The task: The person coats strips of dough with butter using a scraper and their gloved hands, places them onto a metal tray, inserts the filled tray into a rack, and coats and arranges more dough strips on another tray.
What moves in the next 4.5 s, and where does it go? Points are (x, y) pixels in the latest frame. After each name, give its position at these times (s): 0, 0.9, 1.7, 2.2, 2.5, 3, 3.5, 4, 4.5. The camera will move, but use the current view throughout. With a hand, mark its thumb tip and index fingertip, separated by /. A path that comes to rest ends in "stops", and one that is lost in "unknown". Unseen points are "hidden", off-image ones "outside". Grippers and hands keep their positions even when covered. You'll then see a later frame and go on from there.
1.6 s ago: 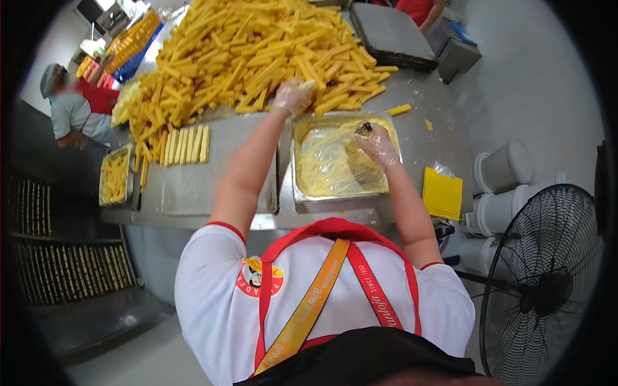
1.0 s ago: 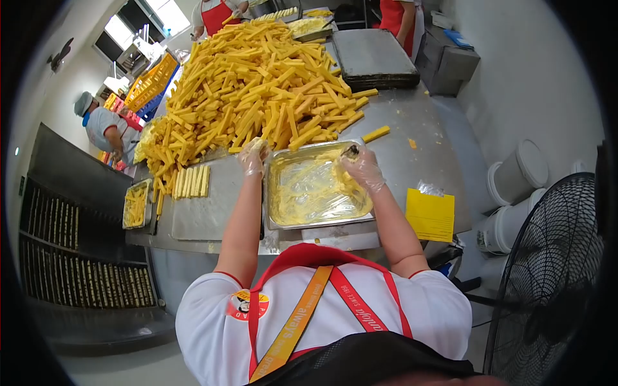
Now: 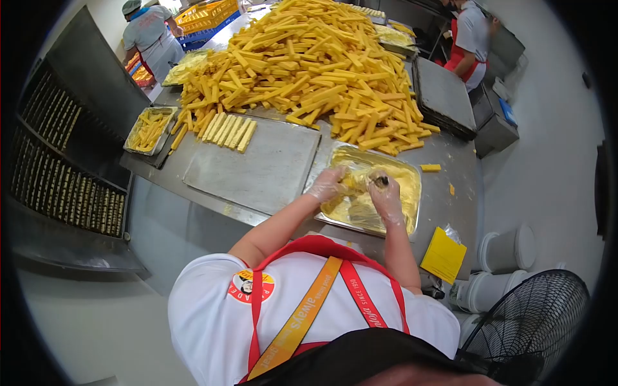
dark-handled butter scraper: (378, 181) (384, 182) (393, 178) (401, 175) (395, 184) (379, 182) (403, 168) (398, 171) (407, 187)
yellow dough strip: (351, 180) (350, 175) (359, 175) (350, 183) (257, 135) stops
yellow dough strip: hidden hidden hidden hidden (300, 122) (300, 122) (306, 123) (292, 115) (369, 182)
left hand: (351, 188)/(347, 172) (341, 180)/(336, 167) (349, 186)/(345, 170) (336, 184)/(331, 179) (258, 148)/(253, 148) (250, 150)/(241, 143) (294, 122)/(286, 115) (282, 106)/(281, 108) (353, 179)/(353, 169)
right hand: (370, 182)/(372, 178) (376, 180)/(383, 174) (382, 176)/(384, 172) (389, 176)/(391, 173) (388, 183)/(390, 182) (375, 183)/(378, 180) (388, 169)/(392, 167) (390, 172)/(398, 170) (402, 187)/(409, 184)

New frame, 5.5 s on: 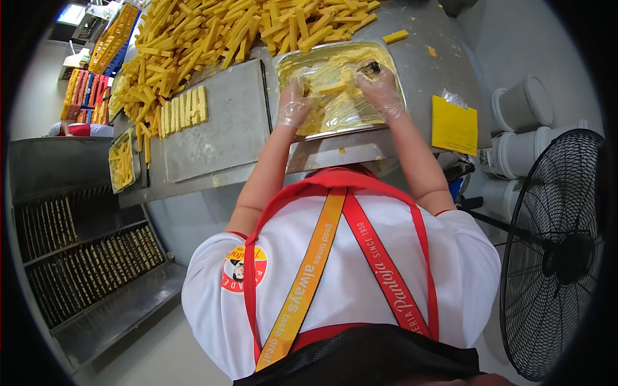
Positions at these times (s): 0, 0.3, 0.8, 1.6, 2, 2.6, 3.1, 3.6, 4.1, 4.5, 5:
dark-handled butter scraper: (369, 69) (362, 74) (371, 63) (373, 70) (364, 75) (338, 76) (357, 53) (389, 57) (369, 62) (374, 65) (381, 63)
yellow dough strip: (329, 89) (329, 92) (323, 88) (217, 88) (209, 96) stops
yellow dough strip: hidden hidden hidden hidden hidden (234, 53) (232, 54) (308, 76) (327, 78) (327, 83) (325, 86)
left hand: (312, 94)/(305, 83) (318, 96)/(315, 96) (308, 98)/(307, 90) (221, 107)/(217, 106) (213, 112)/(205, 113) (239, 62)/(226, 56) (226, 61)/(220, 57) (291, 82)/(290, 72) (318, 89)/(312, 72) (316, 92)/(312, 82) (315, 92)/(312, 86)
right hand: (356, 72)/(358, 68) (351, 77)/(353, 70) (359, 66)/(359, 64) (360, 74)/(365, 70) (351, 80)/(357, 76) (336, 77)/(338, 72) (351, 59)/(353, 51) (373, 58)/(380, 53) (350, 70)/(349, 62) (356, 69)/(356, 64) (367, 67)/(370, 62)

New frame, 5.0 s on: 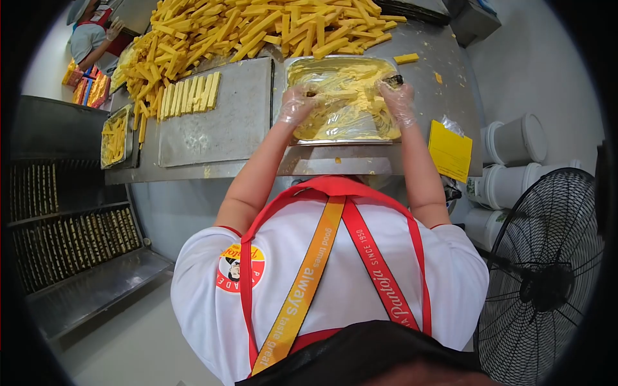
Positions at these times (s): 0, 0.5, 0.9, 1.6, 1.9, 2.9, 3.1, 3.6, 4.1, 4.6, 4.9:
dark-handled butter scraper: (390, 82) (387, 71) (381, 77) (365, 90) (368, 79) (399, 72) (379, 73) (387, 75) (383, 80) (379, 88) (385, 79)
yellow dough strip: (333, 95) (338, 88) (328, 91) (222, 84) stops
yellow dough strip: hidden hidden hidden hidden hidden (307, 73) (335, 91) (336, 91) (337, 92) (335, 98) (342, 95)
left hand: (322, 99)/(320, 93) (324, 106)/(326, 96) (317, 100)/(312, 97) (223, 102)/(216, 102) (241, 86)/(219, 80) (288, 82)/(287, 72) (316, 93)/(319, 80) (319, 94)/(320, 73) (324, 97)/(320, 84) (320, 102)/(317, 97) (322, 104)/(327, 95)
right hand: (376, 83)/(379, 79) (371, 73)/(373, 70) (363, 79)/(367, 75) (353, 91)/(360, 85) (356, 83)/(360, 83) (387, 70)/(390, 68) (372, 75)/(375, 71) (375, 77)/(376, 74) (370, 81)/(371, 77) (365, 88)/(365, 83) (372, 78)/(371, 73)

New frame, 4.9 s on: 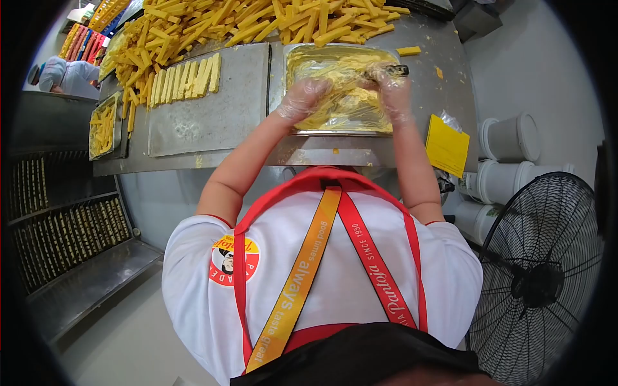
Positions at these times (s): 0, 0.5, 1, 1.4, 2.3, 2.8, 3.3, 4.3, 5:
dark-handled butter scraper: (390, 71) (384, 62) (343, 83) (376, 64) (395, 66) (406, 83) (395, 75) (381, 79) (388, 64)
yellow dough strip: (343, 85) (335, 89) (222, 70) stops
yellow dough strip: hidden hidden hidden hidden (260, 15) (339, 83) (341, 81) (334, 82) (344, 83)
left hand: (322, 94)/(328, 84) (310, 95)/(313, 88) (226, 89)/(219, 89) (230, 82)/(213, 82) (265, 30)/(257, 22) (334, 91)/(330, 78) (328, 87)/(325, 61) (321, 85)/(318, 80) (320, 88)/(330, 80)
right hand: (377, 70)/(376, 64) (369, 67)/(371, 64) (335, 89)/(339, 83) (359, 67)/(363, 62) (387, 64)/(390, 60) (397, 85)/(399, 79) (379, 77)/(379, 72) (367, 78)/(367, 73) (376, 63)/(376, 63)

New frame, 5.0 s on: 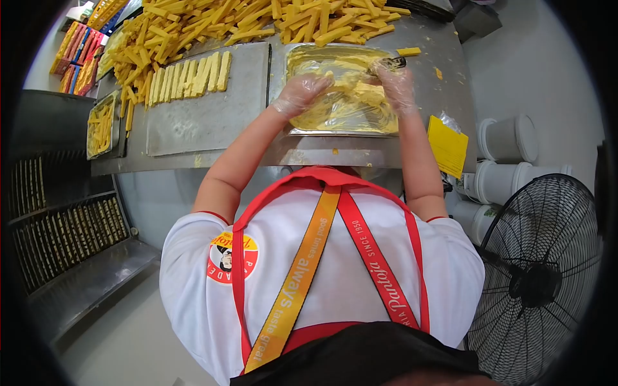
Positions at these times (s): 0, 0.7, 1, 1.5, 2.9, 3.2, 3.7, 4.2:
dark-handled butter scraper: (389, 65) (381, 68) (340, 73) (354, 66) (392, 73) (391, 77) (374, 85) (394, 73)
yellow dough strip: (345, 84) (231, 68) stops
yellow dough strip: (254, 34) (254, 34) (254, 34) (259, 33) (338, 86) (339, 86) (337, 89) (341, 84)
left hand: (320, 88)/(330, 81) (233, 85)/(227, 89) (236, 77)/(218, 74) (245, 35)/(243, 29) (329, 91)/(321, 62) (326, 90)/(320, 66) (324, 92)/(319, 88) (318, 93)/(323, 85)
right hand: (377, 64)/(377, 63) (357, 71)/(360, 70) (334, 77)/(338, 73) (346, 68)/(351, 64) (376, 75)/(378, 72) (374, 78)/(376, 74) (363, 84)/(367, 79) (378, 71)/(377, 67)

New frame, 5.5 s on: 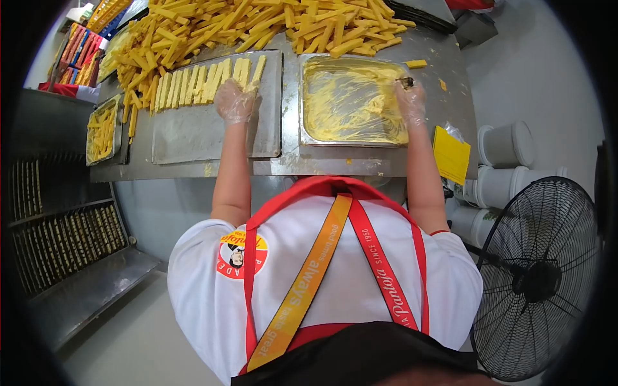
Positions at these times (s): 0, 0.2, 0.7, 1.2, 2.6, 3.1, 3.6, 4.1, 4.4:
dark-handled butter scraper: (404, 83) (365, 91) (411, 85) (400, 86) (387, 93) (409, 80) (404, 77) (393, 89) (382, 90)
yellow dough strip: (346, 46) (346, 46) (349, 46) (357, 84) (350, 90) (361, 87) (346, 92) (263, 69) (263, 73)
left hand: (256, 84)/(239, 88) (296, 64)/(282, 54) (338, 60)/(340, 49) (342, 86)/(343, 71) (340, 92)/(336, 93) (336, 99)/(348, 87) (326, 98)/(329, 94) (266, 89)/(260, 89) (270, 95)/(252, 93)
right hand: (390, 86)/(395, 80) (361, 90)/(365, 83) (402, 82)/(407, 74) (393, 86)/(397, 79) (380, 92)/(382, 84) (396, 80)/(396, 77) (393, 76)/(394, 77) (386, 91)/(388, 86) (375, 93)/(377, 88)

